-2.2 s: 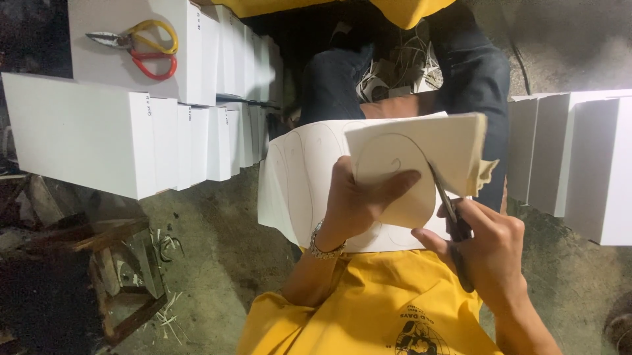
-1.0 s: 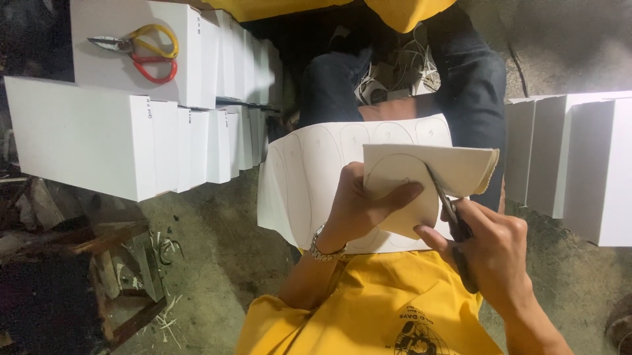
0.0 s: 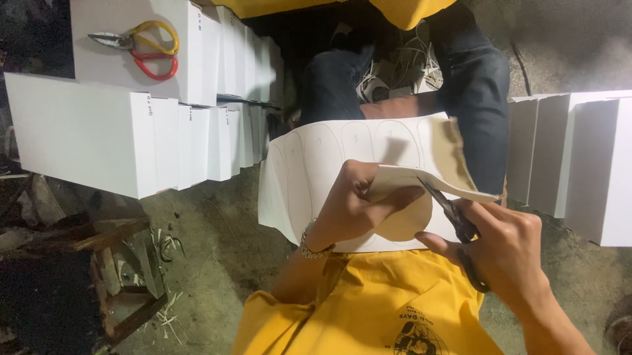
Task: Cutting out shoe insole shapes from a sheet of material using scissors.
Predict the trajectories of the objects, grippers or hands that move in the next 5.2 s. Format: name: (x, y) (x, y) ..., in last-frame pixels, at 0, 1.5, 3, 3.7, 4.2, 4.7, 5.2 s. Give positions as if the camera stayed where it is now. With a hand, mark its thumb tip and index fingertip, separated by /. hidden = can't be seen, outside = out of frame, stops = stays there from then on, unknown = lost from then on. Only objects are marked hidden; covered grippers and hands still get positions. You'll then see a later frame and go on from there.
white insole piece: (405, 197) (370, 196) (351, 191) (340, 178) (344, 161) (348, 154) (355, 151)
left hand: (419, 195)/(417, 198) (422, 226)/(430, 215) (420, 207)/(417, 188) (417, 201)/(422, 199) (414, 203)/(414, 211) (414, 217)/(415, 217) (415, 219)/(413, 219)
right hand: (420, 236)/(460, 223) (410, 235)/(438, 221) (411, 236)/(442, 230) (412, 241)/(441, 228) (411, 242)/(444, 226) (413, 243)/(451, 230) (415, 242)/(451, 228)

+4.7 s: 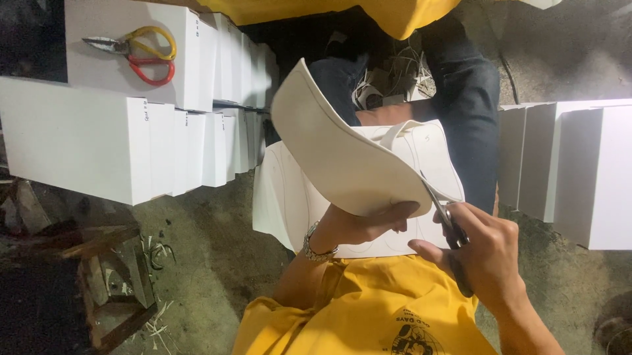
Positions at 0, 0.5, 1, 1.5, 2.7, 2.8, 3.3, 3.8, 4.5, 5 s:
white insole piece: (344, 158) (351, 154) (349, 151) (354, 148) (362, 148) (365, 146) (374, 151) (360, 156) (369, 170) (369, 170)
left hand: (410, 219)/(410, 219) (410, 220)/(408, 221) (396, 194)/(345, 150) (403, 195)/(357, 150) (403, 198)/(387, 170) (404, 197)/(389, 168) (413, 203)/(395, 168) (387, 185)/(363, 200) (400, 195)/(382, 197) (402, 195)/(390, 196)
right hand: (410, 245)/(446, 231) (411, 244)/(445, 230) (410, 239)/(461, 240) (412, 236)/(467, 238) (418, 251)/(468, 233) (420, 247)/(470, 236) (419, 249)/(469, 232) (412, 250)/(464, 241) (409, 259)/(457, 245) (405, 258)/(446, 240)

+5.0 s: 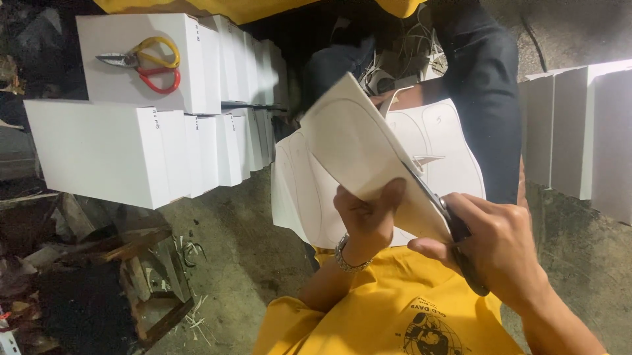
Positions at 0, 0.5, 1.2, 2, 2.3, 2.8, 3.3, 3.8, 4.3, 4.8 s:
black-handled scissors: (453, 226) (452, 220) (452, 217) (455, 216) (456, 212) (460, 209) (462, 212) (461, 212) (462, 213) (466, 214)
white insole piece: (367, 160) (375, 160) (379, 144) (386, 151) (389, 151) (397, 155) (405, 163) (408, 169) (403, 174) (400, 181)
left hand: (401, 183)/(392, 185) (409, 185)/(401, 173) (395, 159)/(382, 156) (403, 169)/(387, 154) (404, 173)/(389, 149) (410, 178)/(396, 148) (402, 162)/(394, 137) (409, 168)/(404, 151) (411, 177)/(404, 153) (414, 186)/(414, 160)
right hand: (411, 248)/(456, 227) (413, 242)/(457, 225) (410, 235)/(461, 225) (410, 227)/(466, 223) (410, 228)/(464, 220) (413, 222)/(467, 215) (418, 224)/(477, 226) (418, 223)/(476, 225) (417, 227)/(479, 227) (421, 230)/(476, 223)

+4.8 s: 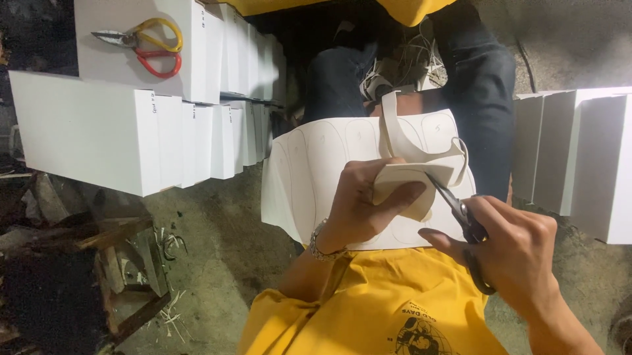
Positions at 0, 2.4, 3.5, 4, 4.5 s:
black-handled scissors: (466, 224) (466, 225) (471, 230) (475, 231) (478, 230)
white insole piece: (407, 187) (372, 212) (353, 192) (343, 185) (346, 174)
left hand: (421, 193)/(421, 167) (432, 205)/(433, 199) (426, 216)/(422, 225) (420, 218)/(410, 225) (420, 218)/(403, 227)
right hand: (422, 236)/(475, 233) (427, 240)/(475, 237) (430, 250)/(491, 245) (431, 253)/(490, 242) (435, 252)/(499, 238)

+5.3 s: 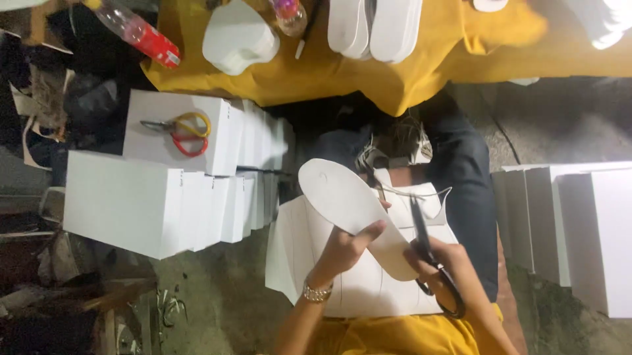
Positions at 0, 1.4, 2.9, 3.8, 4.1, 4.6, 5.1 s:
black-handled scissors: (429, 257) (420, 242) (457, 240) (513, 352) (483, 341) (477, 322) (478, 324)
white insole piece: (357, 215) outside hidden hidden hidden hidden hidden
white sheet with traced insole outlines: (365, 271) (365, 271) (371, 243) (378, 212) (402, 210) (405, 205) (405, 202)
left hand: (386, 226)/(391, 206) outside (394, 259)/(385, 221) (408, 266)/(415, 261) (434, 280)/(442, 274) (443, 286)/(444, 279) (450, 281)/(441, 283)
right hand: (407, 252)/(414, 266) (410, 232)/(395, 236) (478, 228)/(435, 219) (486, 345)/(488, 341) (461, 337)/(466, 340) (456, 317)/(462, 327) (454, 323)/(474, 338)

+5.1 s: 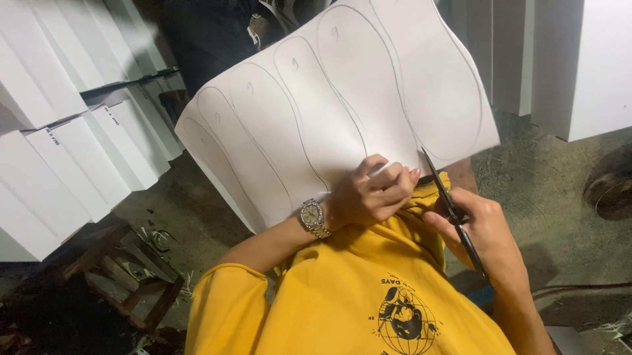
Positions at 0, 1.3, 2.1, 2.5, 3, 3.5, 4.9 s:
black-handled scissors: (451, 208) (446, 199) (448, 195) (447, 189) (444, 185) (441, 180) (436, 166)
white sheet with traced insole outlines: (334, 106) (332, 110) (332, 110) (333, 109) (337, 108) (336, 106) (341, 95)
left hand: (418, 175)/(407, 180) (420, 177)/(411, 183) (422, 180)/(413, 184) (421, 181)/(411, 183) (420, 185)/(411, 192) (421, 189)/(415, 191) (375, 42)/(368, 28)
right hand: (425, 214)/(447, 223) (419, 197)/(440, 212) (418, 191)/(443, 209) (419, 185)/(440, 206) (420, 180)/(449, 201) (422, 176)/(438, 199) (407, 163)/(434, 180)

